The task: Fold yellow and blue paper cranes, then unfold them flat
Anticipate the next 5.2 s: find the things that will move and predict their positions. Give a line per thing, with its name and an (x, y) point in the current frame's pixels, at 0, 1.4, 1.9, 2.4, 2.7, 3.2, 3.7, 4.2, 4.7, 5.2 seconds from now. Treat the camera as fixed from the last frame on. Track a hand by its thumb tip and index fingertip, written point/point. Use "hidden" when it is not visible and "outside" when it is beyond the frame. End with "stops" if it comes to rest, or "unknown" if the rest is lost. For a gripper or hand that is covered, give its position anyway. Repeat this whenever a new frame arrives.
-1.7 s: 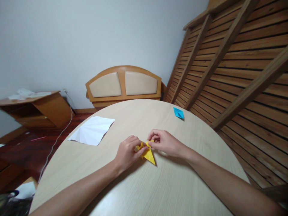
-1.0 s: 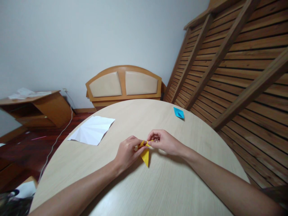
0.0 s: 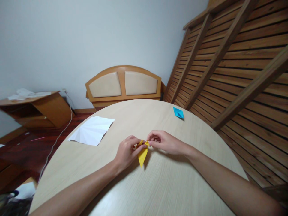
yellow paper crane: (144, 153) (140, 154) (139, 152) (140, 154) (140, 154) (144, 148) (147, 148) (148, 149) stops

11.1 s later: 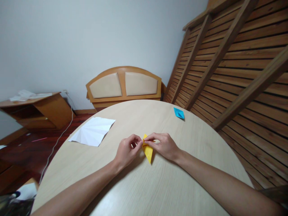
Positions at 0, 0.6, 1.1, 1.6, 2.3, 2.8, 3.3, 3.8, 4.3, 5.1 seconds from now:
left hand: (142, 141)/(142, 143) (142, 141)/(145, 142) (142, 142)/(145, 142) (141, 142)/(144, 143) (146, 144)/(146, 146) (145, 144)/(147, 144) (144, 145)/(146, 146) (145, 145)/(147, 146) (144, 143)/(146, 145) (144, 141)/(146, 145)

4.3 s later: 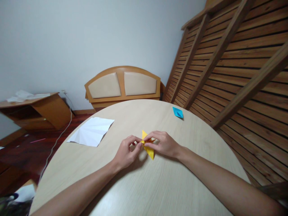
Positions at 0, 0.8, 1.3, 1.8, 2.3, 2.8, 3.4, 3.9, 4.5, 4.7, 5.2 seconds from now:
yellow paper crane: (148, 147) (148, 148) (148, 147) (148, 148) (147, 149) (147, 148) (148, 150) (148, 149) (145, 144) (145, 144) (167, 119)
right hand: (145, 145)/(144, 142) (144, 145)/(142, 145) (143, 143)/(143, 142) (144, 143)/(144, 142) (143, 144)/(143, 144) (144, 143)/(144, 144) (144, 143)/(144, 144) (145, 140)/(143, 140) (150, 142)/(147, 137) (149, 139)/(148, 141) (172, 118)/(171, 117)

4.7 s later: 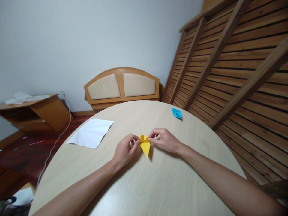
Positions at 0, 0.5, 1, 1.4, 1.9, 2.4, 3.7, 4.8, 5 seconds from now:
yellow paper crane: (145, 145) (165, 120) (182, 120) stops
creased white paper sheet: (91, 133) (91, 133) (91, 133) (91, 133) (91, 133) (91, 133) (107, 130) (143, 150) (142, 147)
left hand: (139, 140)/(140, 142) (140, 146)/(141, 141) (140, 146)/(141, 142) (140, 146)/(142, 142) (140, 146)/(142, 142) (140, 146)/(142, 142) (125, 137)/(125, 132) (139, 145)/(137, 133) (138, 142)/(136, 129)
right hand: (148, 140)/(148, 141) (171, 118)/(170, 118) (187, 118)/(188, 118) (189, 120)/(190, 119) (188, 120)/(189, 117) (186, 118)/(189, 115) (150, 141)/(146, 134) (141, 147)/(137, 133) (139, 148)/(136, 131)

